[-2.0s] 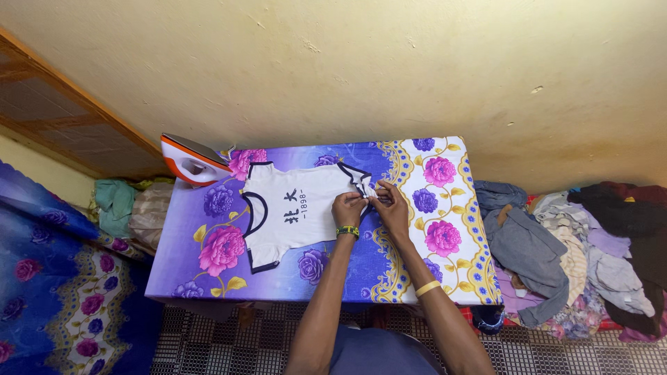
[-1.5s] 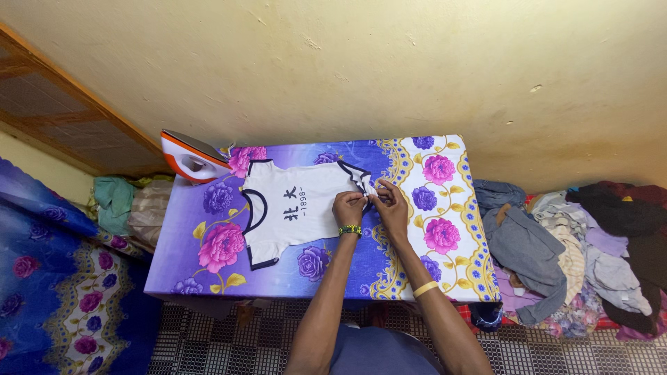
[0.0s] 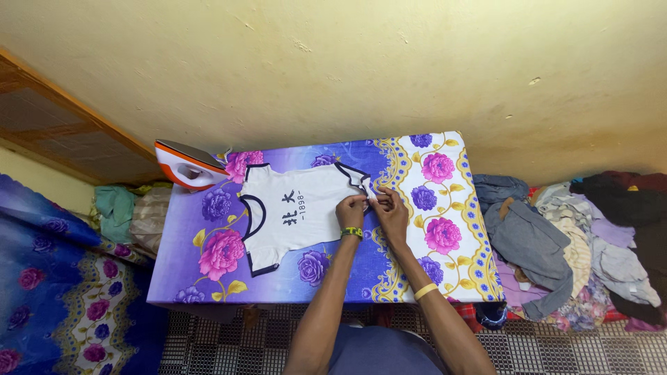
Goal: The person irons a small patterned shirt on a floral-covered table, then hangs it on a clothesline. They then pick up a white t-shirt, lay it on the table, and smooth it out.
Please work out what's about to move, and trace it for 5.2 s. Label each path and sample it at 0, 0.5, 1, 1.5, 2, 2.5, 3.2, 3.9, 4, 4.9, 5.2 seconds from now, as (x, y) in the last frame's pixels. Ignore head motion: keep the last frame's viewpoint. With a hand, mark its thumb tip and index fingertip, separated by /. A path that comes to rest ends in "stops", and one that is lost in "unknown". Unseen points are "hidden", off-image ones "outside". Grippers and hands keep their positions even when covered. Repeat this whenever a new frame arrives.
right hand: (372, 200)/(379, 189) (371, 185)/(374, 187) (367, 190)/(367, 191) (366, 190)/(369, 188) (366, 190)/(370, 187) (368, 191)/(369, 187) (369, 189)/(369, 185) (376, 192)/(376, 175) (368, 193)/(367, 178) (365, 194)/(363, 186) (377, 186)/(374, 174)

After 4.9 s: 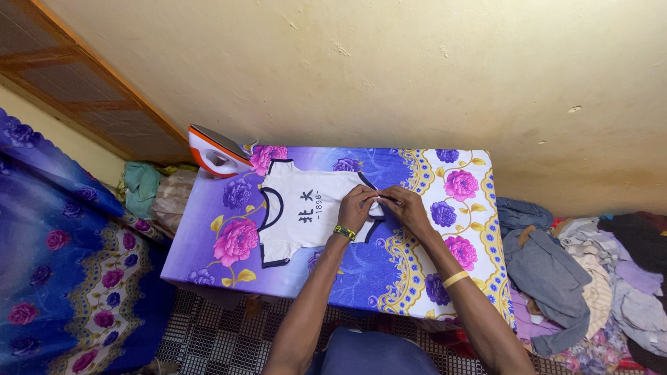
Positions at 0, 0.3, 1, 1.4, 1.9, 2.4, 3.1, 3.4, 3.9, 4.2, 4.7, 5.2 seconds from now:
left hand: (375, 198)/(378, 192) (367, 200)/(372, 191) (309, 202)/(297, 191) (371, 186)/(382, 174) (364, 183)/(362, 170) (314, 198)/(303, 179) (300, 201)/(286, 182) (282, 196)/(263, 182) (298, 197)/(281, 182) (296, 194)/(286, 177) (301, 207)/(290, 189) (303, 227)/(295, 208)
right hand: (380, 200)/(380, 192) (394, 194)/(392, 182) (420, 213)/(422, 212) (387, 204)/(393, 195) (356, 233)/(362, 213) (321, 222)/(323, 201) (316, 203)/(319, 184) (331, 198)/(341, 179) (327, 201)/(335, 182) (318, 196)/(324, 178) (310, 212)/(315, 192) (307, 225)/(315, 204)

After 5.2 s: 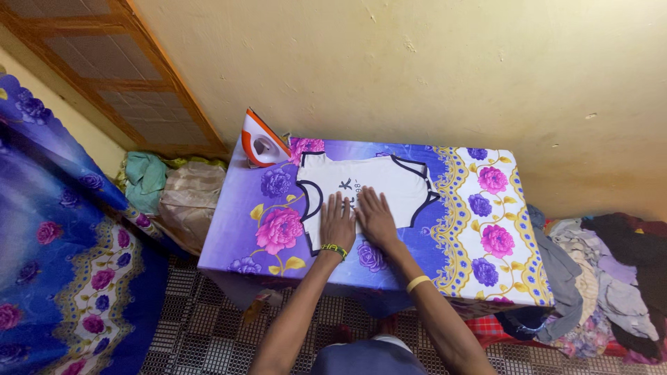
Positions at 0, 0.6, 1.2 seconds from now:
left hand: (355, 213)/(345, 194) (356, 222)/(347, 201) (342, 252)/(331, 225)
right hand: (358, 210)/(364, 191) (365, 214)/(372, 195) (402, 234)/(406, 219)

